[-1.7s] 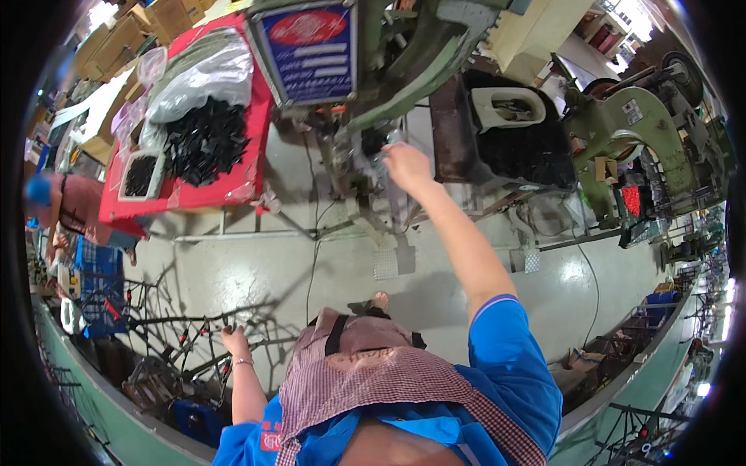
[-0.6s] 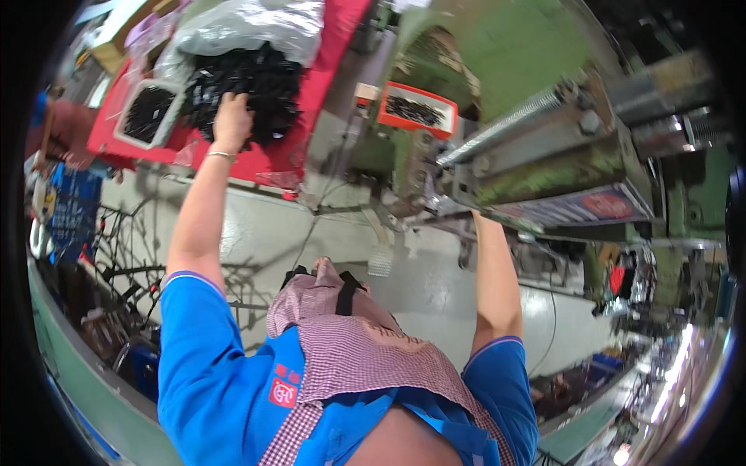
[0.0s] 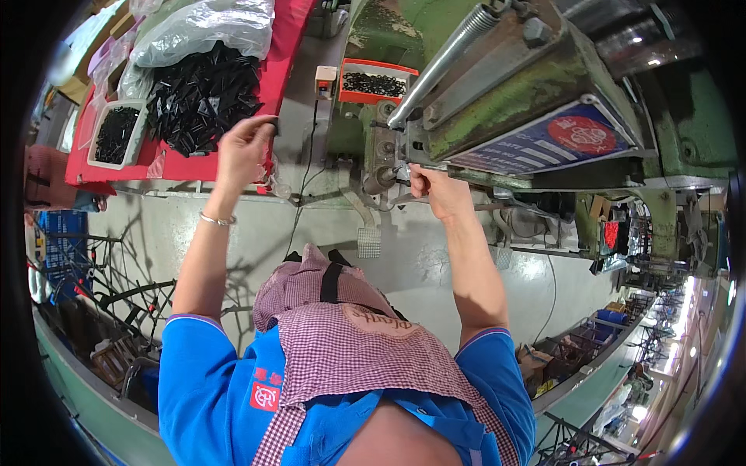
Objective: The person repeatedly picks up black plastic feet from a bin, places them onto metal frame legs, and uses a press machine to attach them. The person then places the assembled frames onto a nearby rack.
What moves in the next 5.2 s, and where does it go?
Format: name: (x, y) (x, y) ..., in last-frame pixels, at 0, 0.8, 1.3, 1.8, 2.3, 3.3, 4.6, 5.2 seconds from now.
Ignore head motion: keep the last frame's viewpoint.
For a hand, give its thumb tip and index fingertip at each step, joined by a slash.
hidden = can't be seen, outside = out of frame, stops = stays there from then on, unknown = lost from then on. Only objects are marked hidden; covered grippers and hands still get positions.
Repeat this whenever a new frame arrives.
long black plastic strip: hidden hidden hidden hidden hidden (594, 257) (597, 293) (582, 286)
small black plastic foot: hidden hidden hidden hidden (572, 211) (593, 277) (598, 287) (608, 259)
left hand: (271, 128)/(275, 121) (345, 180)/(349, 185) (542, 220)/(539, 221) (538, 200)/(541, 194) (570, 215)/(574, 208) (592, 280)/(593, 277) (598, 288)/(599, 287) (610, 256)/(609, 255)
right hand: (413, 163)/(416, 171) (476, 259)/(474, 259) (520, 312)/(519, 311) (572, 309)/(572, 309) (614, 262)/(614, 262) (600, 267)/(601, 259) (616, 290)/(617, 287) (605, 287)/(605, 280)

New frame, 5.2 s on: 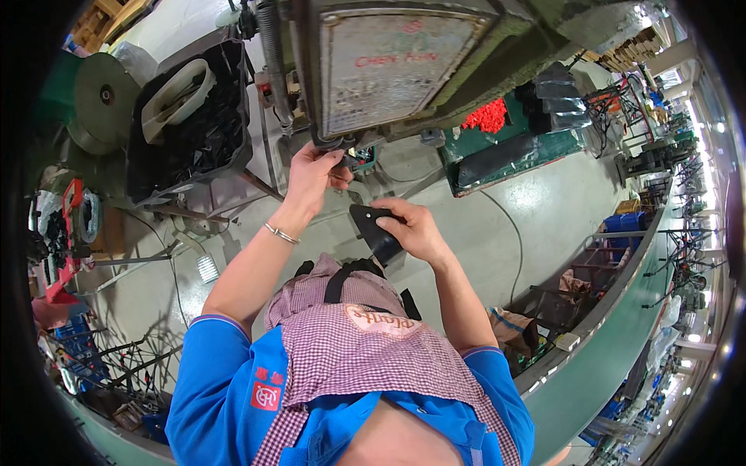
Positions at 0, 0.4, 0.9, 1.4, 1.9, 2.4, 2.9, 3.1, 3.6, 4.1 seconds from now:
long black plastic strip: (377, 233) (350, 186) (337, 204) (346, 180) stops
small black plastic foot: (343, 160) (328, 156) hidden hidden hidden hidden hidden hidden hidden hidden
left hand: (340, 152)/(340, 151) (339, 156)/(339, 155) (320, 163)/(319, 158) (306, 192)/(298, 183) (288, 373)/(278, 372) outside unknown
right hand: (381, 222)/(376, 204) (356, 168)/(357, 156) (387, 167)/(390, 148) (461, 127)/(465, 129) (364, 214)/(363, 212) (331, 397)/(327, 395) (260, 426)/(265, 422) (231, 458)/(235, 452) (282, 380)/(292, 380) (373, 252)/(381, 260)

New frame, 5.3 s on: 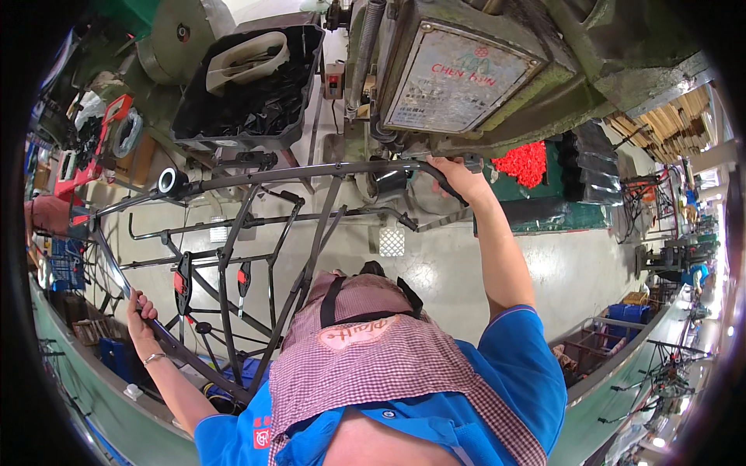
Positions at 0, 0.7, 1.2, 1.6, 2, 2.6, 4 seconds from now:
black metal stroller frame: (239, 256) (241, 256) (242, 255) (240, 256) (237, 254) (232, 287) (165, 266)
long black plastic strip: (390, 183) (388, 187) (389, 182) (391, 182) (406, 179) hidden (138, 210)
small red plastic clip: hidden (388, 160) (386, 161) (389, 165) (404, 155) (400, 199) hidden
left hand: (130, 288)/(138, 292) (131, 292)/(139, 295) (130, 290)/(139, 295) (130, 286)/(139, 291) (131, 290)/(140, 294) (147, 319)/(151, 331) (108, 231)/(94, 220)
right hand: (431, 155)/(429, 164) (389, 170)/(409, 161) (427, 177)/(443, 176) (429, 182)/(446, 181) (327, 246)/(326, 235) (339, 270)/(331, 265) (148, 234)/(146, 226)

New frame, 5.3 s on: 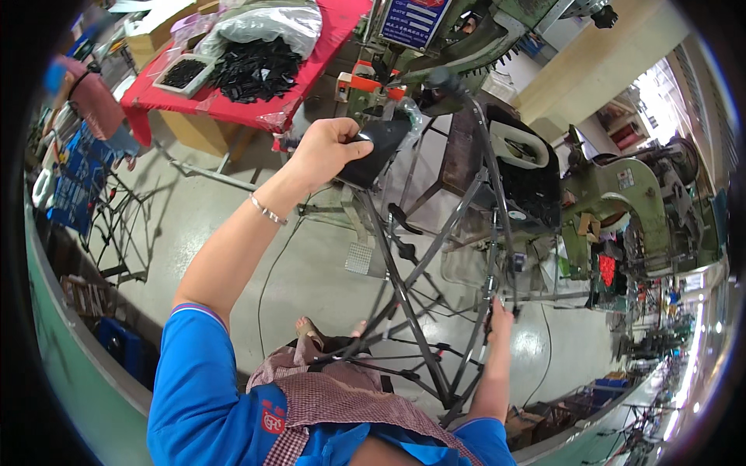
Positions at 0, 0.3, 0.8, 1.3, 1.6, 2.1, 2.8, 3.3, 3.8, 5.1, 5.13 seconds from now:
black metal stroller frame: (443, 274) (474, 289) (468, 278) (460, 161) (429, 112) (415, 111) (415, 111) (469, 131) (452, 313) (168, 293) (158, 286)
long black plastic strip: (369, 157) (368, 150) (364, 152) (367, 143) (361, 134) (364, 140) (363, 143) hidden hidden hidden hidden
left hand: (366, 150)/(360, 149) (367, 123)/(365, 116) (368, 105)/(362, 99) (355, 118)/(353, 113) (336, 100)/(336, 94) (337, 106)/(336, 97) (330, 117)/(333, 101) (328, 112)/(330, 97) (279, 194)/(278, 184) unknown
right hand: (499, 297)/(493, 306) (541, 314)/(536, 330) (527, 320)/(522, 335) (511, 315)/(507, 327) (506, 292)/(503, 306) (506, 284)/(503, 298) (509, 278)/(507, 293) (496, 285)/(494, 300) (414, 318)/(416, 326) (246, 343)/(246, 334) (239, 342)/(237, 332)

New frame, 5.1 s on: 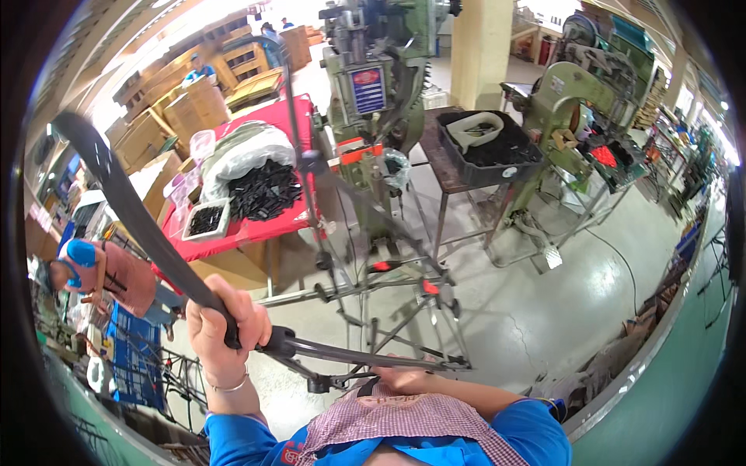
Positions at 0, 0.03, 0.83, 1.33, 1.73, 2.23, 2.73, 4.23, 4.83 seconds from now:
black metal stroller frame: (344, 274) (330, 284) (243, 390) (256, 371) (215, 305) stops
left hand: (197, 315)/(236, 314) (194, 325)/(228, 324) (231, 384)/(234, 390) (299, 351)/(293, 355) (300, 276)/(293, 276) (282, 200)/(271, 204) (281, 206)/(275, 200) (353, 174)/(355, 178) (502, 160)/(501, 162)
right hand: (384, 380)/(380, 375) (378, 382)/(372, 377) (428, 288)/(426, 279) (395, 173)/(392, 168) (396, 179)/(398, 170) (404, 177)/(408, 177) (380, 169)/(382, 170) (459, 215)/(460, 217) (541, 227)/(540, 228)

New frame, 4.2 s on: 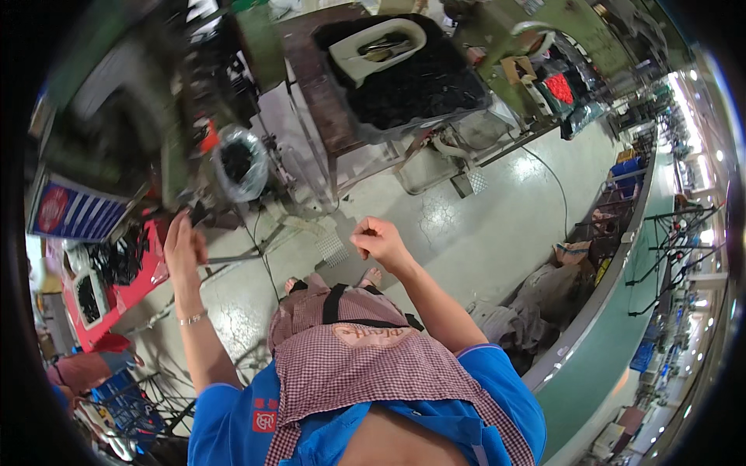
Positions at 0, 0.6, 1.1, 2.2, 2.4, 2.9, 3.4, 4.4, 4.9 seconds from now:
long black plastic strip: hidden hidden hidden (581, 119) (583, 120) (602, 117) (599, 154) (571, 134) (570, 126)
small black plastic foot: hidden hidden hidden (556, 150) (562, 141) (572, 144) (582, 146) (552, 112) hidden
left hand: (184, 219)/(191, 212) (427, 119)/(425, 120) (427, 104)/(426, 96) (556, 153)/(557, 150) (563, 146)/(562, 142) (572, 140)/(571, 140) (582, 150)/(583, 147) (556, 113)/(555, 114) (549, 114)/(547, 110)
right hand: (355, 238)/(357, 239) (478, 232)/(477, 230) (565, 157)/(563, 156) (570, 125)/(565, 121) (568, 128)/(568, 122) (618, 134)/(617, 129) (604, 149)/(605, 149) (577, 123)/(574, 115) (566, 120)/(563, 115)

